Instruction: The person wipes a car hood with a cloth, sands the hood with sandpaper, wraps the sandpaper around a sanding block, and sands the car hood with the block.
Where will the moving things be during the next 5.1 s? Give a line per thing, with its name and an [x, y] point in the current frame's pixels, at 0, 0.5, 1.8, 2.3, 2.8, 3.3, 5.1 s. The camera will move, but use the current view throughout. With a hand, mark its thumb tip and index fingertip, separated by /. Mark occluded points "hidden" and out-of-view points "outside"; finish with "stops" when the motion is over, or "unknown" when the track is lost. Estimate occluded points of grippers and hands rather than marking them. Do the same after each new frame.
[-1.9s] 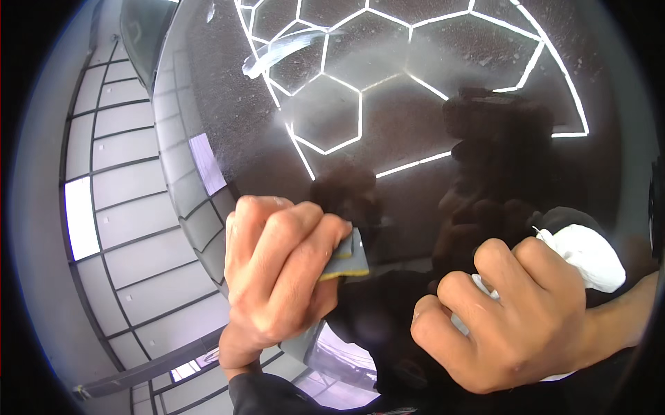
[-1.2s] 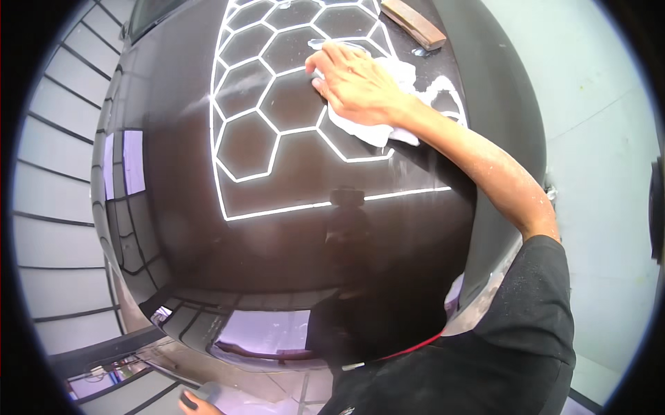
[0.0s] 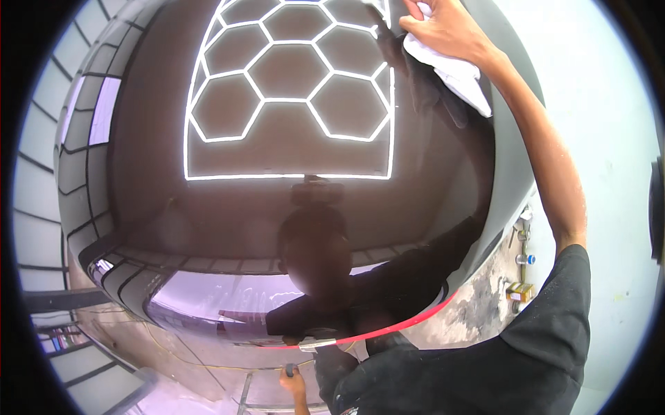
white cloth: [447, 64] [478, 76] [480, 74] [432, 51] [375, 63] [464, 211] [452, 177]
gray sandpaper folded around a small block: [290, 369] [290, 370] [303, 360] [301, 357] [299, 356] [298, 357] [303, 360]
left hand: [295, 365]/[292, 367] [294, 366]/[290, 368] [309, 357]/[305, 356] [308, 354]/[302, 353] [306, 355]/[302, 356] [304, 354]/[300, 354] [308, 356]/[304, 357]
right hand: [414, 23]/[434, 25] [447, 15]/[470, 24] [409, 10]/[464, 31] outside/[414, 3] [278, 35]/[347, 19] [431, 112]/[425, 114] [338, 83]/[435, 96]

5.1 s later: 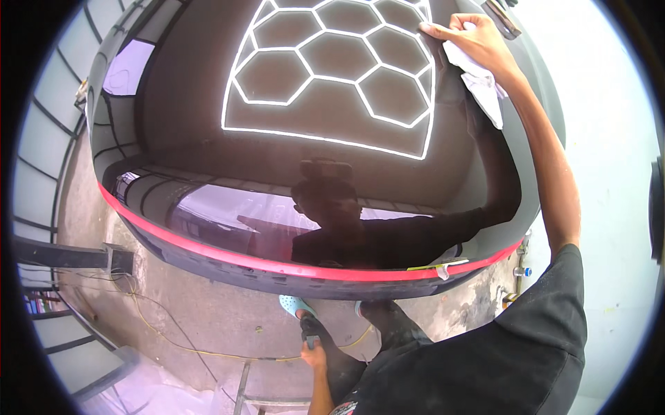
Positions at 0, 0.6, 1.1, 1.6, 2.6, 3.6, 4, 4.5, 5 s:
white cloth: [478, 80] [466, 183] [489, 172] [493, 131] [472, 160] [467, 170] [466, 173] [464, 173] [461, 161]
gray sandpaper folded around a small block: [311, 342] [306, 342] [280, 351] [133, 338] [338, 85] [341, 95] [343, 98] [345, 112] [338, 112]
left hand: [317, 338]/[312, 339] [312, 337]/[309, 338] [283, 347]/[278, 349] [137, 322]/[130, 324] [330, 92]/[343, 72] [329, 100]/[342, 80] [327, 102]/[342, 83] [323, 118]/[337, 88] [317, 120]/[332, 89]
right hand: [426, 27]/[466, 42] [408, 163]/[455, 133] [466, 96]/[470, 108] [476, 80]/[493, 98] [454, 140]/[471, 147] [458, 158]/[470, 158] [457, 159]/[470, 162] [456, 162]/[472, 166] [452, 148]/[471, 159]

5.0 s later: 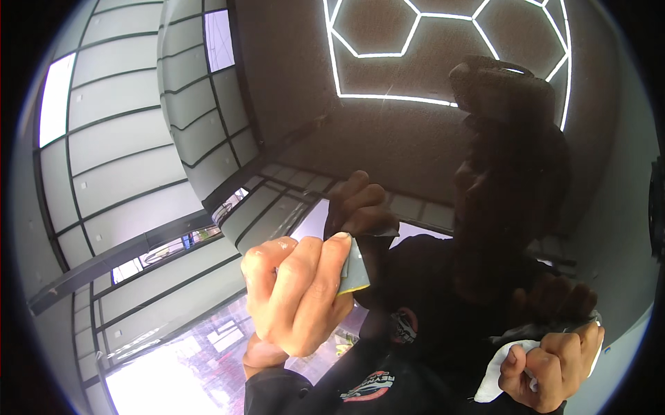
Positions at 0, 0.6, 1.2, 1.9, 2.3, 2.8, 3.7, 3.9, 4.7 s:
white cloth: [499, 369] [497, 369] [492, 370] [494, 369] [493, 366] [491, 361] [483, 359] [487, 364] [491, 386]
gray sandpaper folded around a small block: [352, 268] [347, 269] [341, 283] [324, 255] [331, 262] [328, 258] [313, 244] [317, 243] [401, 372]
left hand: [329, 274]/[336, 236] [325, 276]/[331, 236] [324, 278]/[331, 247] [320, 240]/[322, 236] [317, 247]/[326, 239] [311, 248]/[322, 232] [293, 241]/[305, 228] [296, 239]/[309, 227] [409, 374]/[396, 377]
right hand: [520, 337]/[537, 356] [513, 339]/[528, 351] [508, 346]/[525, 363] [509, 339]/[527, 356] [508, 341]/[526, 358] [497, 334]/[516, 349] [489, 330]/[511, 356] [493, 331]/[517, 356] [442, 361]/[456, 355]

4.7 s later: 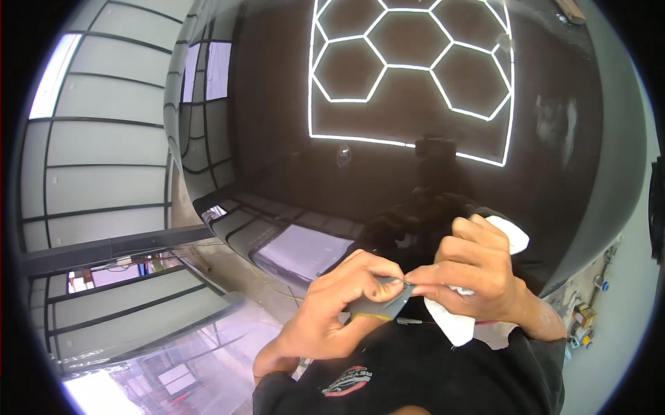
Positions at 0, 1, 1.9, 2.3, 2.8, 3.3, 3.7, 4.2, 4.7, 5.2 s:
white cloth: [457, 301] [494, 262] [499, 268] [496, 272] [493, 277] [495, 279] [494, 276] [500, 275] stops
gray sandpaper folded around a small block: [382, 300] [314, 209] [320, 202] [317, 195] [319, 204] [319, 203] [321, 198] [322, 194] [327, 197] [327, 196]
left hand: [388, 306]/[381, 297] [316, 223]/[320, 211] [315, 213]/[325, 194] [309, 205]/[322, 187] [306, 215]/[323, 193] [305, 218]/[323, 193] [307, 212]/[323, 192] [309, 208]/[321, 189] [308, 220]/[327, 190] [306, 223]/[324, 192]
right hand: [412, 292]/[421, 271] [480, 211]/[491, 209] [499, 237]/[512, 229] [511, 241]/[514, 237] [511, 248]/[515, 246] [511, 252]/[515, 249] [513, 245]/[516, 242] [515, 238]/[516, 237] [517, 247]/[520, 246] [518, 243]/[521, 242]

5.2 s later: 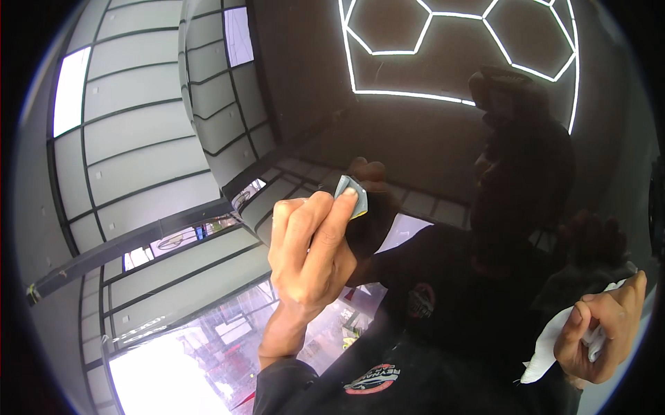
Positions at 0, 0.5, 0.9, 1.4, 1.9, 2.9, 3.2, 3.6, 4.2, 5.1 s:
white cloth: [553, 339] [554, 340] [552, 342] [553, 340] [553, 338] [553, 340] [550, 340] [550, 335] [556, 332] [551, 30]
gray sandpaper folded around a small block: [351, 196] [355, 196] [350, 208] [352, 205] [329, 209] [353, 208] [352, 208] [356, 199] [256, 261] [341, 326]
left hand: [328, 228]/[344, 197] [330, 226]/[347, 194] [330, 229]/[345, 198] [332, 231]/[346, 199] [317, 225]/[329, 204] [332, 228]/[347, 197] [331, 231]/[344, 198] [335, 213]/[350, 195] [257, 267]/[248, 265] [344, 326]/[342, 324]
right hand: [587, 297]/[590, 298] [588, 299]/[592, 300] [591, 302]/[592, 302] [590, 299]/[592, 298] [588, 296]/[590, 295] [589, 296]/[592, 297] [583, 295]/[588, 296] [585, 287]/[589, 291] [595, 241]/[602, 264] outside

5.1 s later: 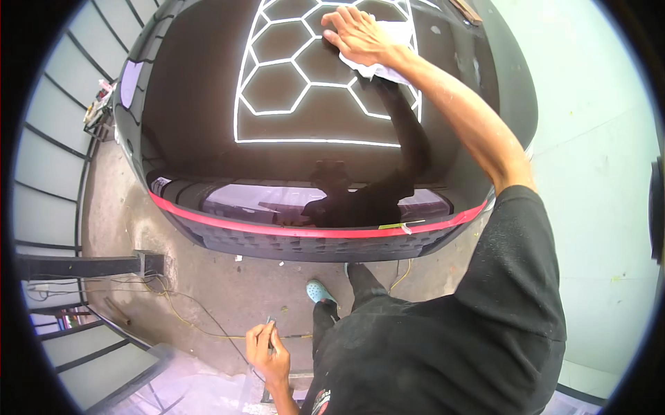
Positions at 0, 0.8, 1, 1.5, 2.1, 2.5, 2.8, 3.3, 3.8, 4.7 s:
white cloth: [382, 57] [387, 317] [413, 309] [418, 306] [408, 311] [408, 312] [411, 312] [411, 311] [405, 314] [395, 312]
gray sandpaper folded around a small block: [270, 329] [301, 325] [335, 318] [340, 319] [336, 321] [335, 321] [339, 321] [340, 321] [336, 325] [349, 318]
left hand: [272, 331]/[271, 323] [305, 320]/[301, 320] [335, 318]/[333, 318] [342, 316]/[339, 317] [338, 319]/[336, 319] [337, 320]/[335, 320] [340, 319]/[337, 320] [343, 319]/[340, 320] [341, 323]/[337, 322] [348, 317]/[351, 319]
right hand: [325, 33]/[325, 19] [373, 302]/[373, 301] [396, 302]/[402, 300] [397, 301]/[406, 298] [387, 304]/[394, 302] [387, 302]/[393, 299] [389, 300]/[395, 298] [390, 298]/[397, 298] [389, 301]/[391, 301] [383, 302]/[381, 300]

